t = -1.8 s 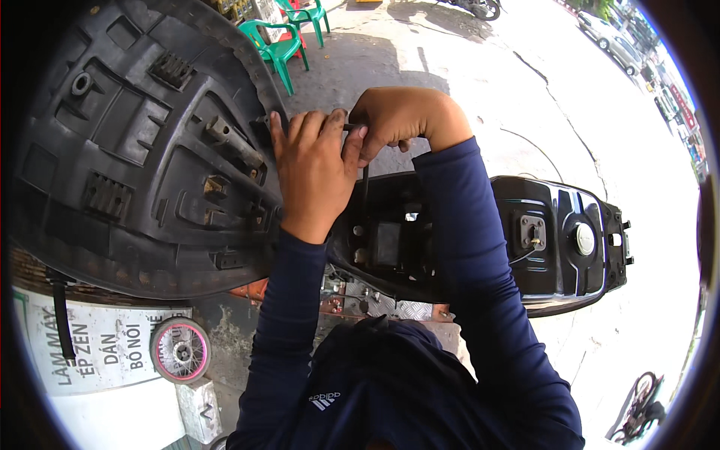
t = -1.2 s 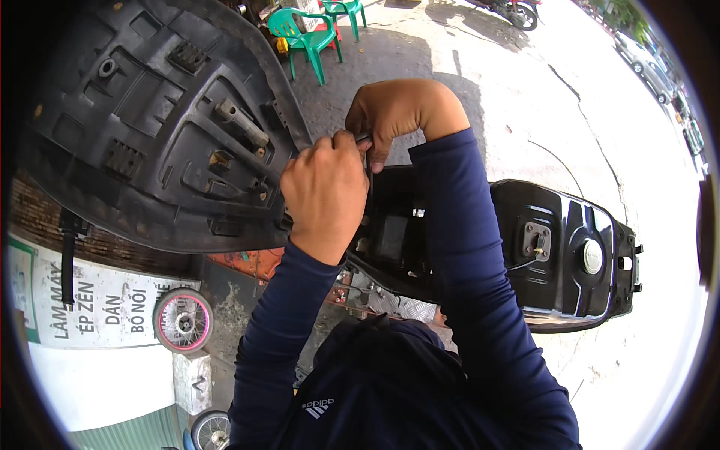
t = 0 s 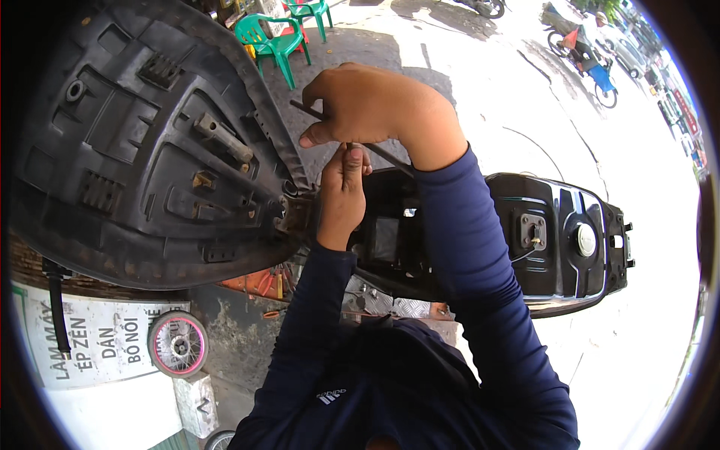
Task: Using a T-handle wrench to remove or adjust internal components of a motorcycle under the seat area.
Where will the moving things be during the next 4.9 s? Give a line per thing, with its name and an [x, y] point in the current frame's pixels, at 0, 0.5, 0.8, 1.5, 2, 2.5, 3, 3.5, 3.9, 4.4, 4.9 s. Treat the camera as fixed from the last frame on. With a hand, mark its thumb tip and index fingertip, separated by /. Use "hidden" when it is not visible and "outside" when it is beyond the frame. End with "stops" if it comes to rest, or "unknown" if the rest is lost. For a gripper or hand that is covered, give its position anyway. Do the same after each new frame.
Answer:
metal T-handle wrench: [366, 146] [323, 194] [342, 157] [328, 144] [337, 149] [339, 157] [351, 152] [376, 108] [394, 134] [392, 148] [335, 182]
left hand: [355, 146]/[366, 164] [356, 169]/[360, 165] [361, 173]/[358, 173] [349, 176]/[350, 169] [349, 176]/[347, 173] [344, 175]/[348, 166] [350, 244]/[353, 230] [344, 244]/[345, 235] [355, 255]/[351, 250] [344, 246]/[345, 239] [376, 295]/[377, 280]
right hand: [324, 140]/[323, 103] [311, 194]/[329, 168] [357, 92]/[358, 90] [340, 171]/[326, 165] [325, 95]/[326, 143] [343, 149]/[303, 140] [338, 128]/[316, 121] [424, 10]/[359, 35] [392, 41]/[376, 71] [415, 70]/[397, 91] [287, 187]/[300, 194]

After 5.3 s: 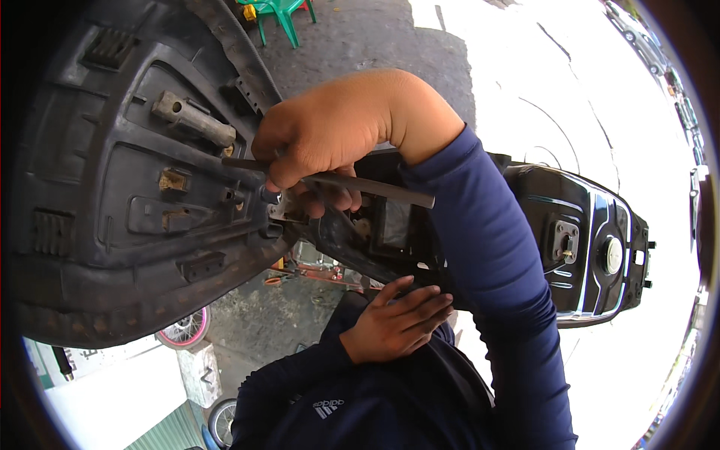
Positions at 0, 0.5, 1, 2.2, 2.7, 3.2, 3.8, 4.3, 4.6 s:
metal T-handle wrench: [324, 181] [283, 185] [282, 196] [457, 219] [293, 135] [263, 206] [276, 226] [335, 227] [334, 229]
left hand: [430, 329]/[450, 308] [459, 317]/[491, 291] [462, 312]/[493, 290] [462, 308]/[479, 285] [454, 309]/[489, 287] [465, 311]/[479, 295] [482, 312]/[495, 281] [480, 304]/[477, 276] [449, 303]/[439, 290]
right hand: [278, 186]/[293, 191] [357, 196]/[336, 159] [357, 209]/[351, 177] [384, 303]/[319, 259] [372, 180]/[335, 138] [324, 213]/[330, 199] [275, 206]/[293, 252] [345, 220]/[336, 232] [342, 248]/[331, 233]

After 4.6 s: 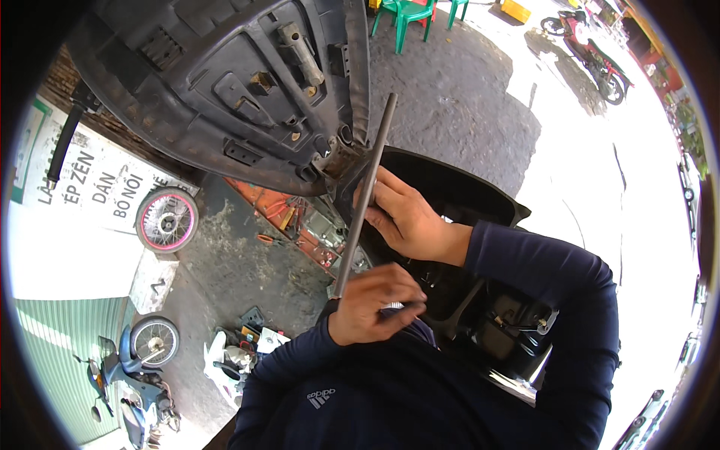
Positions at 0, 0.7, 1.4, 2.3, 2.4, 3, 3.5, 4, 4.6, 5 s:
metal T-handle wrench: [364, 197] [356, 187] [342, 203] [350, 183] [349, 186] [361, 190] [355, 183] [379, 196] [372, 190] [378, 182]
left hand: [423, 310]/[421, 293] [363, 202]/[352, 191] [369, 204]/[367, 191] [373, 204]/[369, 189] [368, 201]/[362, 185] [376, 203]/[370, 182] [370, 192]/[371, 180] [382, 202]/[381, 178] [385, 193]/[381, 174] [388, 201]/[382, 183]

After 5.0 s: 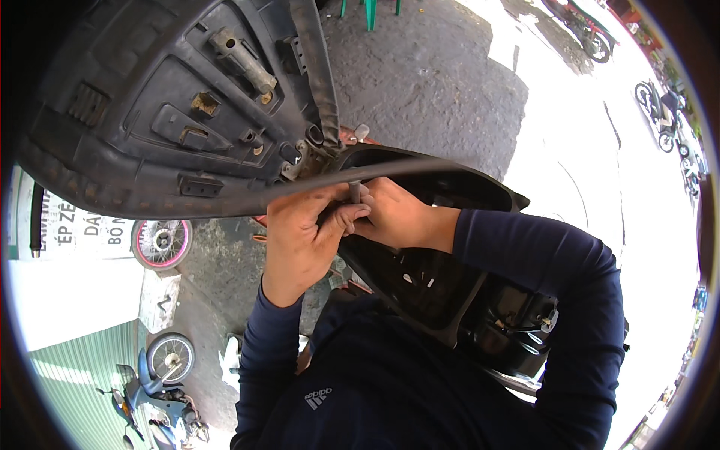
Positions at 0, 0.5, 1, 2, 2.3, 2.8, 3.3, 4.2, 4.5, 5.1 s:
metal T-handle wrench: [354, 189] [339, 176] [403, 85] [387, 117] [397, 115] [393, 114] [396, 154] [465, 83] [388, 106] [376, 106]
left hand: [366, 213]/[357, 192] [347, 211]/[322, 194] [442, 342]/[463, 304] [450, 340]/[477, 307] [448, 338]/[475, 306] [449, 338]/[473, 307] [458, 338]/[483, 280] [469, 338]/[496, 259] [480, 316]/[495, 249] [508, 250]/[505, 201]
right hand: [343, 229]/[327, 200] [337, 219]/[339, 198] [377, 115]/[382, 116] [364, 147]/[380, 138] [384, 151]/[387, 142] [426, 51]/[382, 89] [374, 105]/[357, 97] [346, 122]/[353, 106] [430, 59]/[382, 68] [333, 69]/[369, 121]

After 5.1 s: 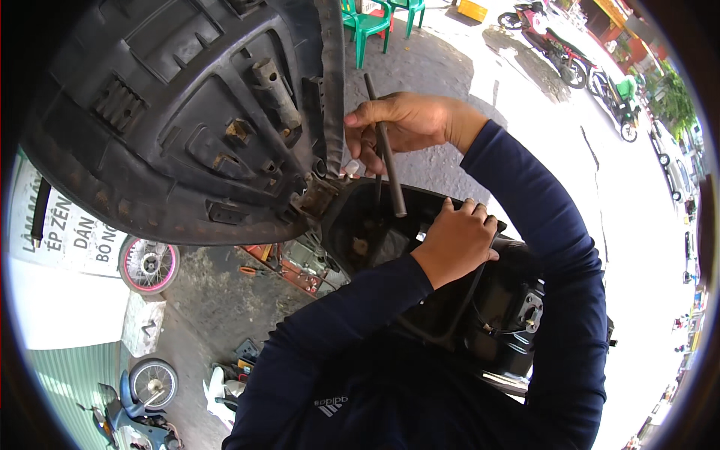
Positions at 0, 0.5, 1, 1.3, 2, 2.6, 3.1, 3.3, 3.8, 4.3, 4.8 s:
metal T-handle wrench: [381, 141] [387, 141] [391, 153] [397, 163] [415, 147] [428, 147] [414, 150] [405, 156] [368, 152] [369, 147] [369, 143]
left hand: [492, 266]/[487, 223] [504, 234]/[507, 214] [495, 242]/[495, 214] [501, 243]/[503, 217] [473, 248]/[490, 212] [448, 290]/[456, 278] [415, 262]/[423, 258] [395, 186]/[400, 173] [389, 180]/[382, 174] [371, 179]/[377, 175] [378, 181]/[375, 169]
right hand: [349, 107]/[374, 153] [391, 94]/[365, 102] [416, 114]/[359, 128] [398, 104]/[392, 165] [400, 131]/[409, 127] [414, 132]/[418, 126] [396, 140]/[397, 128] [376, 153]/[371, 139] [384, 145]/[359, 141] [374, 158]/[357, 153] [382, 154]/[362, 151]

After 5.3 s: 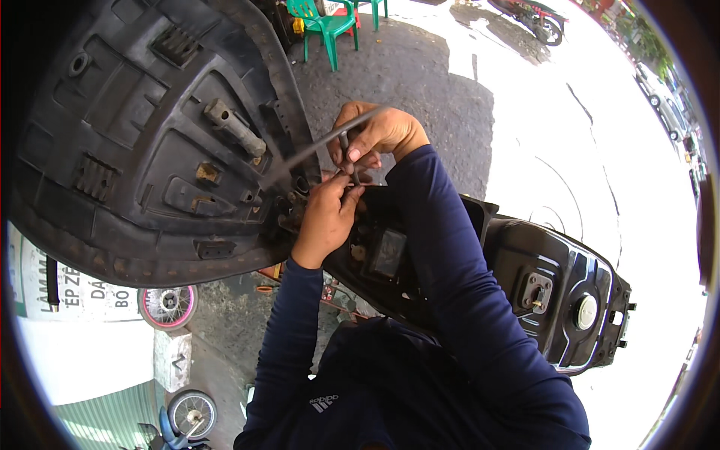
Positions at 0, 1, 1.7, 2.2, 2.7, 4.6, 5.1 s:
metal T-handle wrench: [345, 146] [341, 156] [429, 101] [302, 233] [393, 355] hidden hidden
black motorcycle seat: [155, 141] [155, 141] [160, 149] [167, 165] [180, 150] [171, 140] [157, 150]
left hand: [366, 189]/[357, 171] [363, 186]/[350, 180] [210, 240]/[181, 214] [202, 216]/[156, 193] [185, 222]/[167, 205] [175, 232]/[153, 208] [197, 224]/[165, 217]
right hand: [353, 159]/[340, 160] [349, 150]/[335, 151] [521, 9]/[488, 9] [453, 112]/[363, 194] [382, 357]/[377, 359] [445, 294]/[467, 267] [479, 206]/[486, 189]

